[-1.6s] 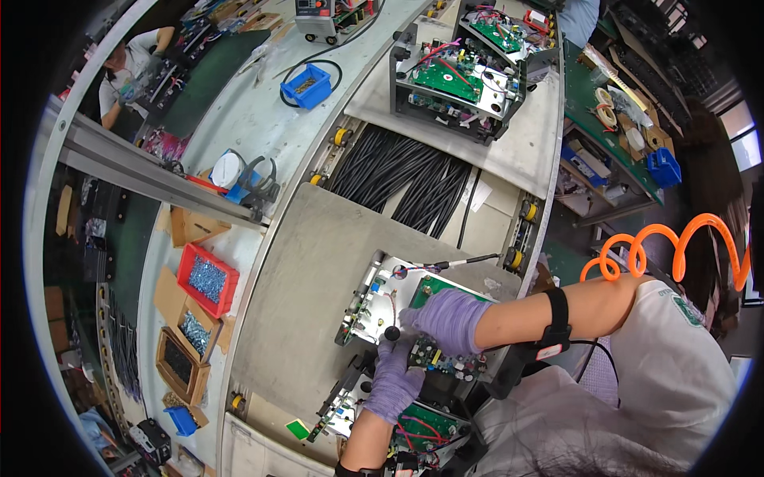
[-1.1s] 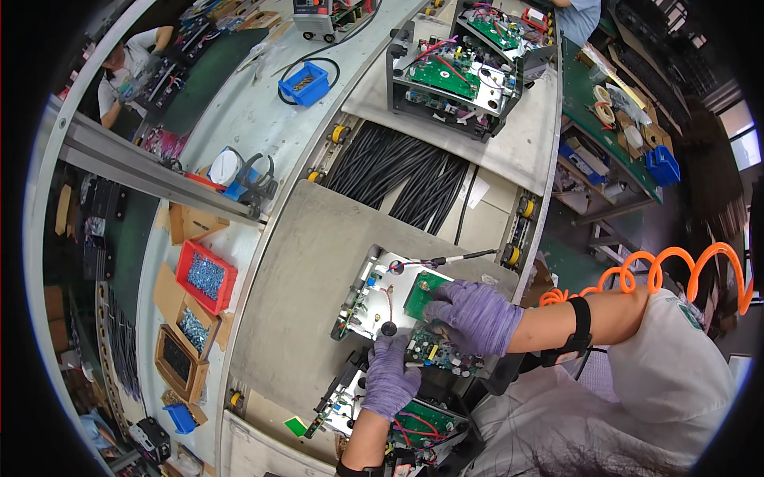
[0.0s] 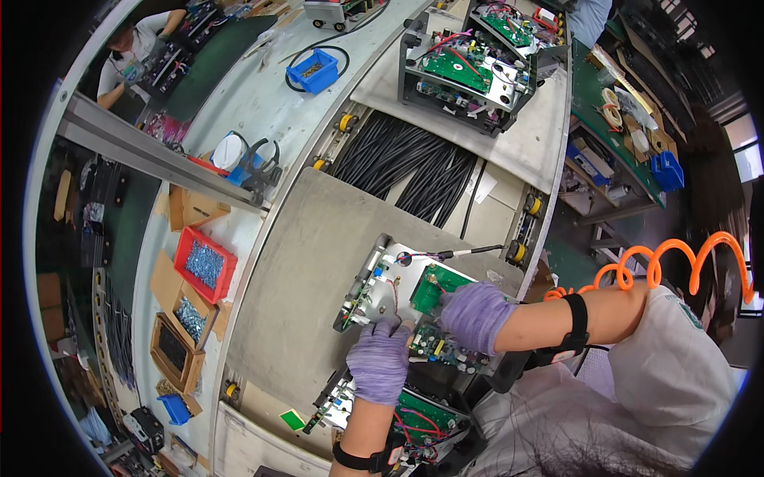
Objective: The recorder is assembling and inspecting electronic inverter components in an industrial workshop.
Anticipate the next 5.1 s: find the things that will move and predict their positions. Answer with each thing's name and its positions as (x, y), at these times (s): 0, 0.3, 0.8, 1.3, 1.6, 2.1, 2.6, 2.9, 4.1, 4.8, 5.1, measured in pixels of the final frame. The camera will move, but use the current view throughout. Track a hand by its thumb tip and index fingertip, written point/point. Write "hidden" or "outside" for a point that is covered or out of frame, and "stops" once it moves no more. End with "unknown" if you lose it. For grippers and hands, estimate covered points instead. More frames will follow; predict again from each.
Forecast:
left hand: (405, 338)/(406, 325) (407, 338)/(408, 325) (411, 335)/(413, 324) (412, 335)/(415, 324) (412, 332)/(412, 322) (411, 337)/(412, 324) (411, 336)/(409, 323) (411, 336)/(411, 322) (387, 335)/(384, 322) (370, 319)/(359, 310) (370, 329)/(361, 310)
right hand: (462, 329)/(454, 315) (462, 332)/(449, 320) (449, 326)/(430, 310) (446, 329)/(428, 306) (452, 325)/(437, 301) (449, 327)/(442, 320) (456, 327)/(465, 319) (456, 328)/(469, 322) (427, 324)/(411, 309) (393, 314)/(388, 299) (407, 304)/(401, 292)

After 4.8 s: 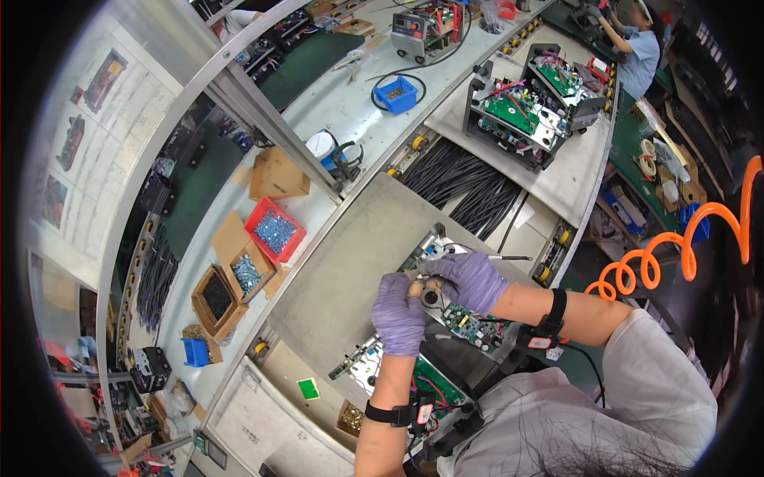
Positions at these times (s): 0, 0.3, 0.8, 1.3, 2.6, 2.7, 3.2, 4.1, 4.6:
left hand: (415, 284)/(409, 277) (413, 295)/(409, 278) (402, 295)/(389, 272) (408, 298)/(391, 274) (439, 427)/(423, 415) (443, 426)/(427, 414) (451, 427)/(440, 412) stops
right hand: (434, 283)/(432, 271) (445, 282)/(442, 273) (438, 272)/(441, 260) (437, 268)/(435, 255) (508, 249)/(510, 241) (514, 253)/(516, 245) (467, 304)/(470, 293) (456, 298)/(451, 290) (454, 295)/(451, 283)

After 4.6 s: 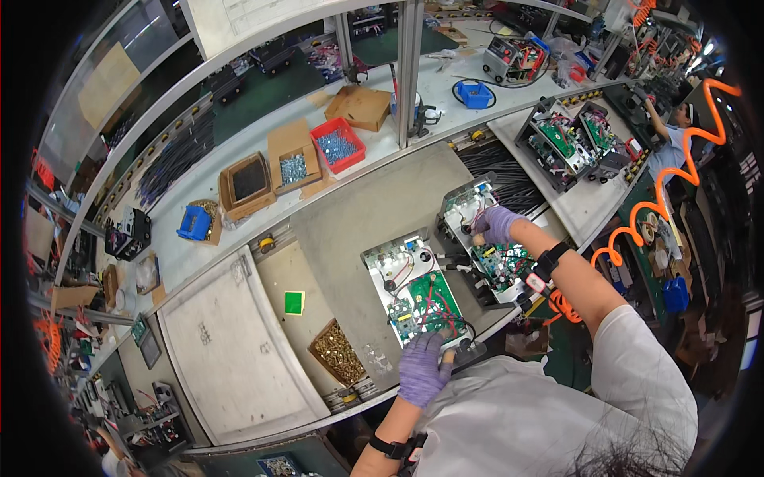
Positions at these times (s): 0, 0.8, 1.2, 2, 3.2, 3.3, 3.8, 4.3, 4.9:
open inverter chassis with green circuit boards: (487, 241) (497, 242) (497, 241) (460, 227) (461, 221) stops
open inverter chassis with green circuit boards: (415, 296) (415, 296) (415, 296) (415, 296) (415, 296) (428, 313) (439, 309) (442, 312) (446, 303)
gray conveyor pallet: (406, 248) (406, 248) (413, 243) (388, 259) stops
left hand: (449, 352)/(443, 333) (403, 360)/(390, 345) (407, 370)/(410, 362) (387, 390)/(393, 376) (364, 314)/(340, 292) (368, 306)/(348, 282) (395, 250)/(388, 242) (410, 252)/(388, 239) (365, 287)/(348, 274)
right hand: (480, 241)/(479, 234) (515, 257)/(517, 241) (520, 289)/(527, 279) (518, 244)/(515, 216) (527, 244)/(544, 224) (525, 264)/(544, 240) (503, 302)/(514, 281) (504, 303)/(509, 285) (501, 299)/(501, 283)

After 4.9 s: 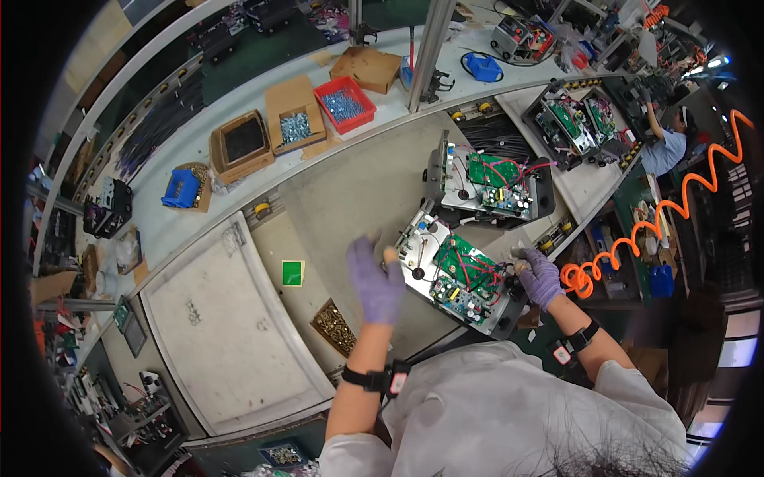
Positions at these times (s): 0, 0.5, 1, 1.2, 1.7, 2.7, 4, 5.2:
open inverter chassis with green circuit boards: (489, 184) (489, 184) (489, 184) (489, 184) (489, 184) (492, 178) (436, 174) (436, 174)
open inverter chassis with green circuit boards: (457, 272) (452, 272) (438, 282) (417, 292) (411, 288) (445, 259) stops
left hand: (390, 251)/(371, 237) (420, 294)/(401, 280) (403, 309)/(399, 295) (389, 330)/(386, 319) (357, 359)/(338, 347) (377, 340)/(353, 330) (359, 326)/(354, 318) (361, 334)/(358, 327)
right hand: (521, 267)/(519, 251) (467, 240)/(472, 245) (445, 271)/(445, 248) (425, 292)/(425, 265) (432, 312)/(425, 296) (468, 132)/(468, 138) (520, 308)/(516, 303) (578, 287)/(586, 270)

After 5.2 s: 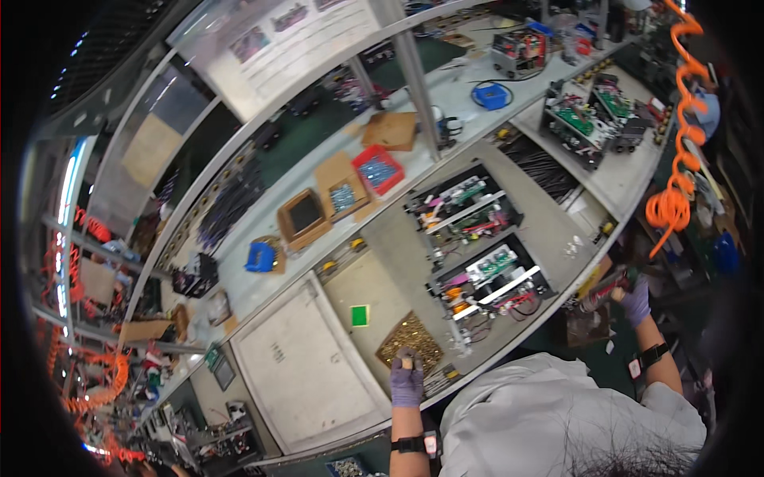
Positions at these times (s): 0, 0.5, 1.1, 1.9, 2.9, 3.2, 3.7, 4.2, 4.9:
red pneumatic screwdriver with orange coiled hose: (606, 290) (583, 280) (563, 280) (585, 264) (551, 225) (543, 223) (529, 229) (519, 238) (535, 240)
left hand: (407, 358)/(406, 353) (476, 348)/(476, 332) (477, 337)/(483, 336) (480, 304)/(477, 287) (478, 288)/(474, 274) (482, 278)/(470, 271) (476, 267)/(464, 270) (477, 261)/(454, 254) (485, 298)/(487, 295)
right hand: (612, 290)/(620, 270) (597, 278)/(580, 263) (569, 296)/(547, 275) (602, 256)/(589, 241) (526, 234)/(533, 220) (527, 228)/(532, 215) (508, 238)/(514, 222) (497, 249)/(501, 236) (516, 252)/(522, 234)

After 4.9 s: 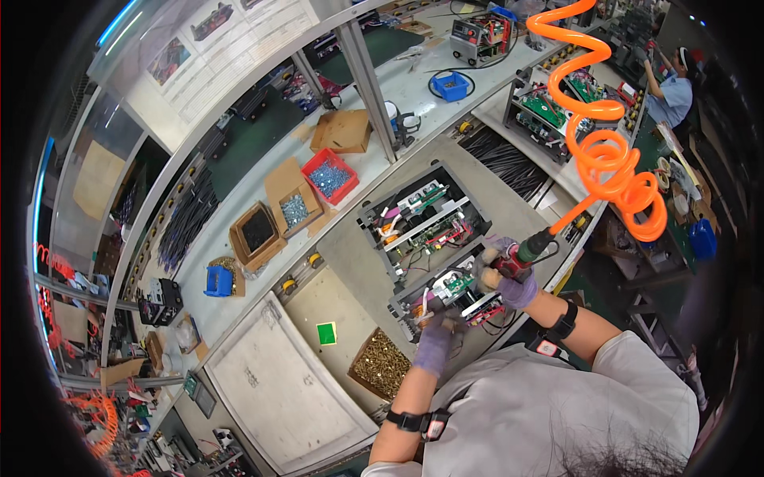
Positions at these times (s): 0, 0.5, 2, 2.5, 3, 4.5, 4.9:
red pneumatic screwdriver with orange coiled hose: (507, 264) (522, 280) (511, 287) (517, 282) (517, 279) (560, 258) (554, 236)
left hand: (454, 314)/(456, 310) (441, 320)/(450, 317) (445, 316)/(453, 313) (454, 312)/(464, 308) (444, 308)/(458, 308) (452, 287)/(447, 281) (460, 281)/(454, 271)
right hand: (486, 278)/(492, 257) (511, 286)/(506, 262) (515, 279)/(504, 256) (517, 266)/(511, 259) (523, 259)/(515, 253) (554, 255)/(558, 242) (532, 243)/(538, 223)

